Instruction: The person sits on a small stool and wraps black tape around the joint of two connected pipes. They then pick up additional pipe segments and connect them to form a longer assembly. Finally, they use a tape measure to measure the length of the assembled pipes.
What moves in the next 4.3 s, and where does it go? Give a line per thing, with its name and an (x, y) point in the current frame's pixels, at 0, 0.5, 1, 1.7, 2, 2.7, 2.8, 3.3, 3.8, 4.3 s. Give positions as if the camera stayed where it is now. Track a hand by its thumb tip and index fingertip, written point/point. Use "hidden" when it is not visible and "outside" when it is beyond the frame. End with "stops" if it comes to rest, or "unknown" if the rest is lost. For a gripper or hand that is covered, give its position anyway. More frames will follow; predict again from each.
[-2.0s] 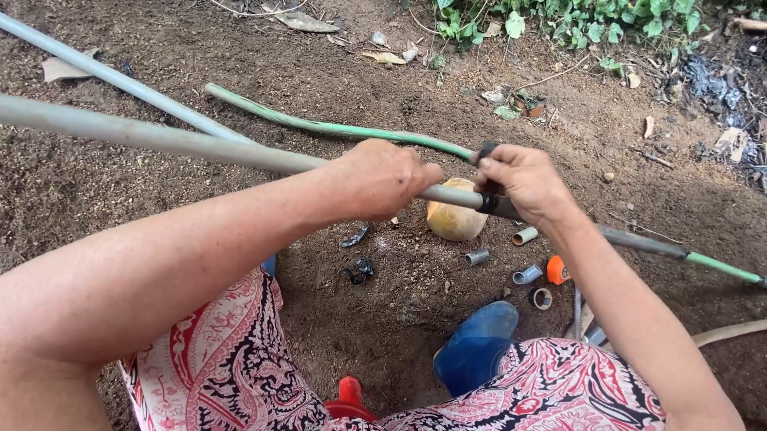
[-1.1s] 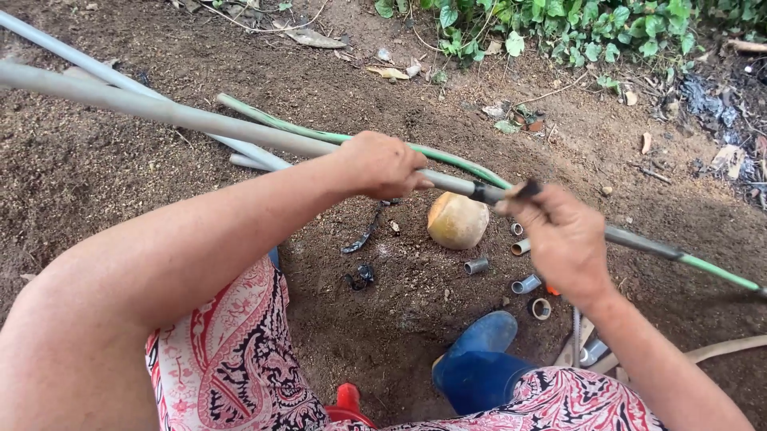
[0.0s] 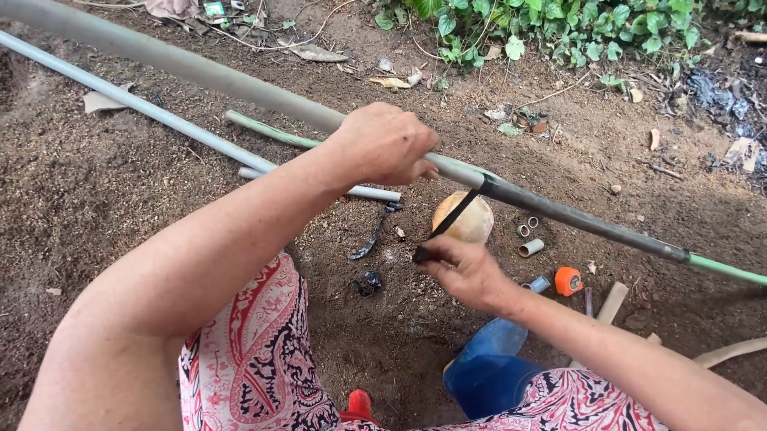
long light grey PVC pipe: (222, 79) (220, 89) (222, 90) (206, 149) (211, 194) (213, 180) (216, 151) (229, 116) (215, 116) (214, 117)
black tape strip: (451, 218) (457, 215) (452, 217) (481, 201) (499, 236) (502, 179) (502, 187) (455, 246) (451, 237) (440, 203)
black tape strip: (681, 255) (686, 262) (682, 263) (662, 244) (677, 251) (666, 245) (672, 248) (677, 256) (675, 262) (661, 245)
left hand: (432, 164)/(405, 158) (444, 185)/(420, 169) (443, 185)/(425, 169) (424, 205)/(418, 189) (433, 218)/(435, 211) (418, 202)/(410, 201) (414, 189)/(405, 188) (426, 180)/(401, 177) (433, 194)/(410, 185) (427, 183)/(410, 167)
right hand: (425, 266)/(415, 254) (431, 258)/(417, 256) (401, 265)/(391, 264) (458, 150)/(470, 159) (440, 224)/(447, 231) (518, 147)/(537, 121) (514, 170)/(527, 151) (448, 287)/(431, 291) (436, 276)/(428, 276) (408, 306)/(390, 320)

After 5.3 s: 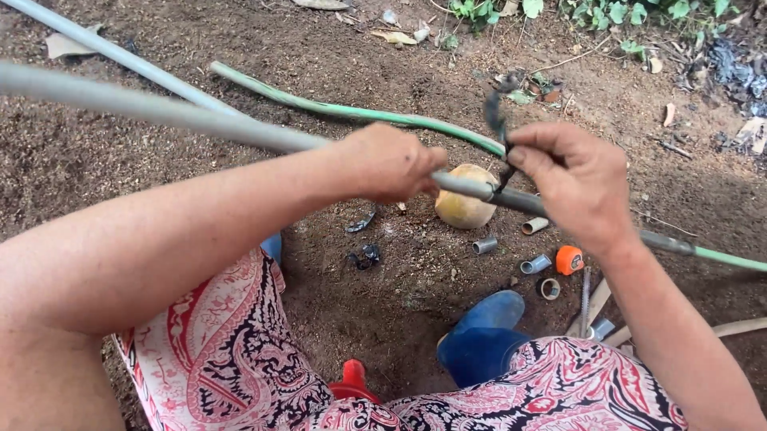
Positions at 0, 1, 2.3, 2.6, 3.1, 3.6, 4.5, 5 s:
long light grey PVC pipe: (210, 121) (240, 86) (238, 80) (168, 78) (170, 72) (195, 80) (112, 95) (140, 117)
dark grey pipe joined to green hose: (665, 243) (628, 231) (652, 242) (622, 239) (552, 210) (677, 267) (644, 256) (612, 281)
black tape strip: (503, 146) (412, 200) (347, 239) stops
black tape strip: (687, 249) (660, 244) (674, 249) (682, 256) (694, 269) (707, 281) hidden hidden
left hand: (434, 185)/(414, 170) (432, 161)/(413, 137) (423, 157)/(407, 143) (409, 179)/(402, 153) (420, 177)/(421, 162) (393, 175)/(383, 152) (300, 151)/(297, 137) (286, 196)/(286, 189)
right hand: (516, 160)/(510, 136) (445, 203)/(419, 200) (501, 215)/(509, 174) (530, 212)/(527, 190) (541, 219)/(546, 205) (519, 212)/(529, 202) (563, 234)/(578, 226) (549, 275)/(551, 270)

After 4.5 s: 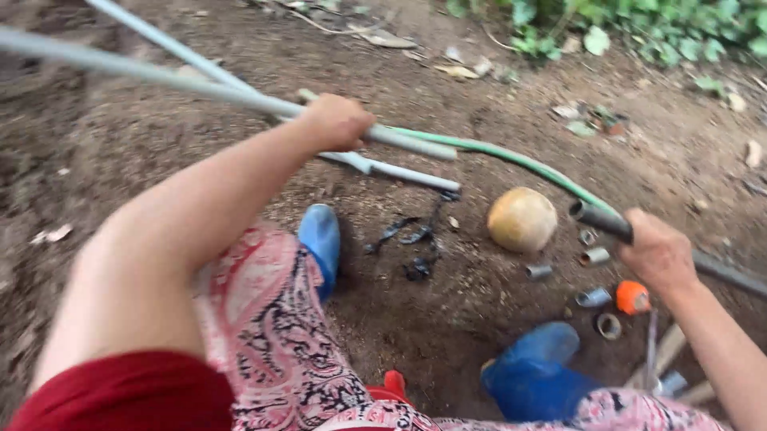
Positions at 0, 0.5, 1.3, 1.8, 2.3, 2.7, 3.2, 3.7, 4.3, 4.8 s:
long light grey PVC pipe: (204, 87) (216, 109) (272, 131) stops
dark grey pipe joined to green hose: (707, 263) (669, 288) (683, 257) (668, 266) (570, 220) (564, 183) (534, 137) (526, 134) (555, 146) (571, 145)
black tape strip: hidden hidden (731, 270) (701, 278) (599, 239) (568, 185) (524, 132) (513, 132) (546, 141) (564, 138)
left hand: (354, 143)/(352, 130) (335, 188)/(336, 181) (424, 167)/(425, 122) (446, 173)/(427, 156) (336, 36)/(311, 27) (293, 55)/(279, 45) (499, 134)/(516, 87) (470, 142)/(472, 122) (509, 151)/(518, 115) (560, 149)/(561, 131)
right hand: (615, 237)/(633, 229) (598, 278)/(601, 273) (522, 210)/(521, 199) (489, 199)/(491, 201) (612, 279)/(628, 227) (636, 229)/(648, 237) (632, 178)/(649, 169) (601, 160)/(616, 158) (586, 172)/(598, 162) (601, 171)/(607, 163)

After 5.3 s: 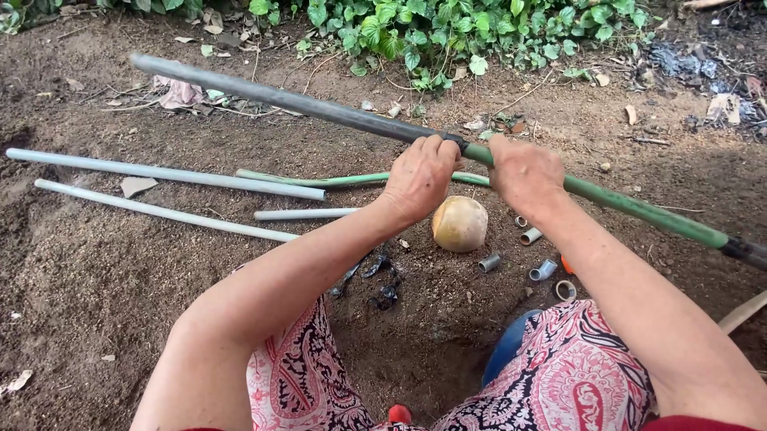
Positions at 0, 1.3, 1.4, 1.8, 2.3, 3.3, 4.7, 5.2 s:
dark grey pipe joined to green hose: (464, 148) (465, 133) (470, 133) (472, 158) (464, 175) (450, 183) (485, 142) (467, 170)
black tape strip: (454, 144) (453, 130) (459, 131) (465, 152) (453, 165) (442, 178) (459, 154) (463, 163)
left hand: (456, 159)/(449, 157) (463, 139)/(454, 153) (462, 151)/(456, 156) (449, 146)/(447, 150) (447, 140)/(455, 139) (454, 152)/(416, 172) (434, 194)/(429, 194) (400, 157)/(418, 151)
right hand: (496, 160)/(499, 161) (491, 153)/(496, 146) (492, 152)/(499, 149) (478, 181)/(484, 178) (470, 206)/(482, 200) (498, 197)/(492, 184) (484, 178)/(495, 173) (467, 207)/(477, 208)

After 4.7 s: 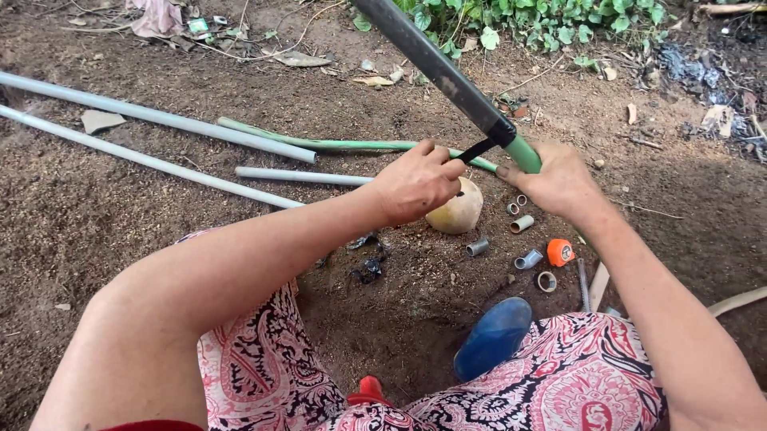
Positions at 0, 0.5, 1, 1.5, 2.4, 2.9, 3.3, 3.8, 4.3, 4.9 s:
dark grey pipe joined to green hose: (509, 138) (490, 165) (591, 134) (485, 178) (418, 207) (425, 208) (431, 210) (471, 179) (503, 159) (517, 152)
black tape strip: (482, 146) (482, 157) (550, 135) (467, 179) (413, 211) (414, 211) (427, 187) (472, 156) (470, 175) (481, 158)
left hand: (449, 185)/(443, 185) (417, 141)/(435, 138) (428, 191)/(451, 161) (481, 133)/(452, 135) (423, 206)/(415, 206) (434, 200)/(413, 220) (450, 165)/(459, 152) (485, 163)/(480, 97) (441, 223)/(445, 237) (426, 222)/(442, 215)
right hand: (503, 175)/(513, 171) (485, 203)/(494, 206) (570, 176)/(587, 187) (501, 209)/(513, 204) (441, 220)/(450, 218) (454, 220)/(461, 219) (464, 219)/(468, 221) (483, 217)/(491, 214) (498, 195)/(510, 198) (501, 190)/(511, 196)

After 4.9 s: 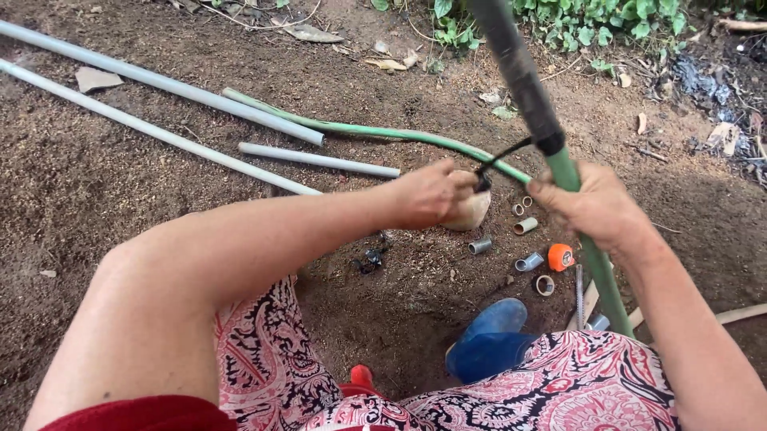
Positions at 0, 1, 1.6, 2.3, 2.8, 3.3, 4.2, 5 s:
dark grey pipe joined to green hose: (552, 147) (497, 187) (437, 202) (533, 152) (558, 155) (563, 150) (496, 188) (487, 197)
black tape strip: (509, 151) (492, 187) (438, 178) (512, 178) (531, 174) (505, 172) (486, 180) (473, 186)
left hand: (444, 211)/(460, 206) (501, 162)/(473, 149) (461, 162)/(470, 148) (511, 233)/(550, 230) (505, 225)/(561, 236) (420, 220)/(405, 224) (482, 175)/(485, 172) (456, 164)/(453, 150)
right hand: (530, 186)/(539, 194) (519, 219)/(525, 205) (458, 223)/(468, 220) (522, 194)/(533, 201) (539, 192)/(552, 204) (544, 190)/(560, 197) (484, 217)/(503, 228) (482, 232)/(488, 243)

